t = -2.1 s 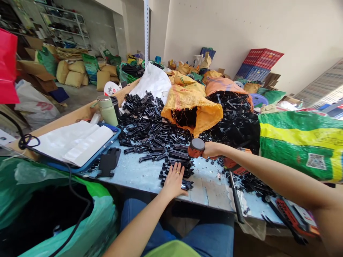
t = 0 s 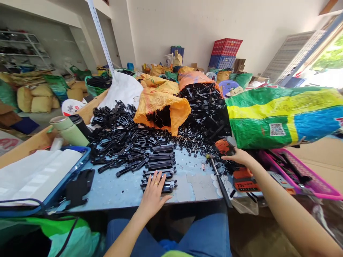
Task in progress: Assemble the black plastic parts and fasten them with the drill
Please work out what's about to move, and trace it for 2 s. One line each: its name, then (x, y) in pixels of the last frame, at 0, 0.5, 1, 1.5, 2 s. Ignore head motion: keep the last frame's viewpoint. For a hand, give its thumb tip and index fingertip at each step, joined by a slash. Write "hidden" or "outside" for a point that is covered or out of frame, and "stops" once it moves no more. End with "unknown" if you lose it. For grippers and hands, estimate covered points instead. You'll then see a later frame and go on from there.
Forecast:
stack of assembled black plastic stands: (160, 168) (160, 168) (159, 173) (154, 187) outside
left hand: (170, 194)/(166, 174) (166, 197)/(166, 194) (152, 185)/(160, 188) (140, 186)/(145, 181) outside
right hand: (224, 157)/(231, 151) (170, 151)/(166, 150) (162, 161)/(158, 153) (147, 178)/(144, 172) outside

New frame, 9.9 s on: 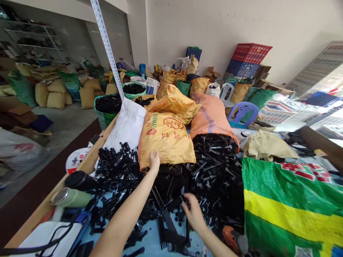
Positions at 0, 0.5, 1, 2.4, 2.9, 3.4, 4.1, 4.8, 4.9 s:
black plastic base bar: hidden hidden hidden (173, 221) (173, 221) (173, 221) (172, 220) outside outside
left hand: (159, 151)/(158, 149) (156, 249)/(156, 240) outside/(163, 254) (119, 210)/(111, 203) (120, 157)/(113, 153) (122, 193)/(117, 191) (118, 238)/(115, 231) outside outside
right hand: (185, 204)/(183, 196) (170, 247)/(165, 237) outside/(169, 245) outside unknown

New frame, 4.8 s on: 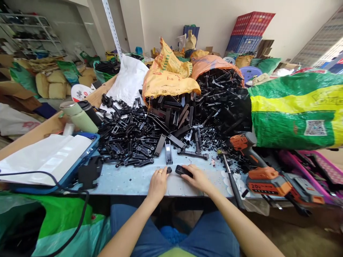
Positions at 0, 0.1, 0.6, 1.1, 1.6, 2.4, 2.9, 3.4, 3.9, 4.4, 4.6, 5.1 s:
black plastic base bar: (184, 171) (185, 171) (189, 177) (184, 183) (185, 181) (179, 179) (167, 178) (166, 177) (164, 180) (174, 178) stops
short black slotted link: (167, 171) (166, 171) (162, 173) (173, 174) (173, 172) (168, 169) hidden hidden hidden (164, 189) stops
black plastic hooked arm: (193, 154) (193, 154) (193, 154) (193, 154) (193, 154) (193, 154) (193, 154) (195, 176) (185, 187) (194, 183) stops
black plastic hooked arm: (198, 140) (198, 140) (198, 140) (198, 140) (198, 140) (198, 140) (202, 167) (205, 162) stops
left hand: (167, 173)/(168, 167) (168, 173)/(168, 166) (163, 173)/(163, 166) (175, 176)/(176, 167) (174, 173)/(177, 165) (170, 175)/(174, 165) (174, 179)/(177, 172) (176, 178)/(179, 172) (182, 192)/(179, 177) (183, 163)/(183, 157) (180, 145)/(181, 144) (155, 169)/(156, 172)
right hand: (184, 176)/(181, 166) (184, 173)/(180, 165) (194, 186)/(184, 186) (185, 169)/(179, 161) (186, 168)/(180, 161) (181, 165)/(177, 157) (197, 161)/(197, 161) (195, 181)/(194, 175) (186, 190)/(189, 186) (192, 168)/(193, 167) (193, 149)/(192, 150) (194, 170)/(194, 168)

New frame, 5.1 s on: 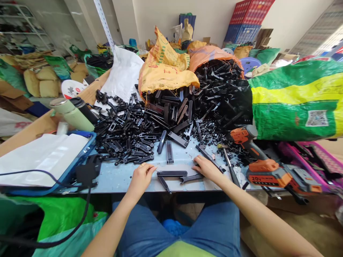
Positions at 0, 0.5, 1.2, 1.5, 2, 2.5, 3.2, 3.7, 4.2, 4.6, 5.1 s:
black plastic base bar: (173, 173) (173, 174) (175, 173) (188, 214) (171, 169) (174, 145) stops
black plastic hooked arm: (192, 178) (191, 178) (190, 178) (203, 214) (176, 173) hidden hidden hidden hidden hidden hidden
black plastic base bar: hidden hidden (178, 139) (178, 139) (175, 141) (192, 155) (176, 169) (185, 171) (189, 169) (189, 171) (187, 171)
short black slotted link: hidden hidden hidden hidden hidden hidden (162, 162) (172, 173) (174, 173) (176, 178) (175, 175)
left hand: (156, 166)/(156, 169) (161, 173)/(162, 171) (181, 180)/(177, 173) (175, 207)/(185, 209) (184, 176)/(176, 161) (158, 145)/(158, 140) (165, 164)/(162, 167) (178, 172)/(176, 173) (175, 176)/(174, 178) (183, 184)/(179, 186) (180, 179)/(181, 183)
right hand: (195, 165)/(195, 163) (190, 169)/(189, 169) (194, 179)/(202, 177) (204, 193)/(188, 196) (176, 145)/(178, 135) (191, 154)/(188, 148) (178, 174)/(175, 164) (177, 165)/(180, 160) (179, 169)/(185, 162) (180, 173)/(184, 163) (180, 170)/(182, 161)

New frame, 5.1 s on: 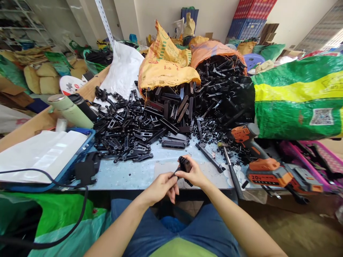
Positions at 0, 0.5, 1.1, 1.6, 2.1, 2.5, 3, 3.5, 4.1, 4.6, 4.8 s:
black plastic base bar: (186, 170) (190, 172) (179, 167) (174, 165) (178, 173) (168, 172) (166, 177) (165, 174) (164, 175) (184, 171) (184, 171)
short black slotted link: (174, 173) (174, 167) hidden hidden hidden hidden hidden hidden hidden (177, 181) (177, 181)
black plastic hooked arm: (199, 128) (199, 128) (199, 128) (199, 128) (199, 127) (193, 166) (188, 181) (188, 180) (185, 177) (198, 177) (197, 178)
left hand: (178, 178)/(180, 182) (174, 171)/(177, 160) (176, 171)/(177, 158) (171, 168)/(171, 157) (186, 175)/(190, 170) (177, 175)/(180, 168) (185, 188)/(180, 172) (183, 187)/(180, 167) (181, 182)/(178, 171) (197, 149)/(200, 144) (202, 137)/(203, 137)
right hand: (179, 169)/(181, 159) (183, 163)/(176, 156) (179, 168)/(176, 155) (175, 165)/(172, 154) (200, 129)/(203, 122) (201, 166)/(196, 160) (194, 184)/(194, 179) (193, 183)/(193, 177) (190, 179)/(192, 175) (201, 180)/(200, 174) (208, 172)/(206, 167)

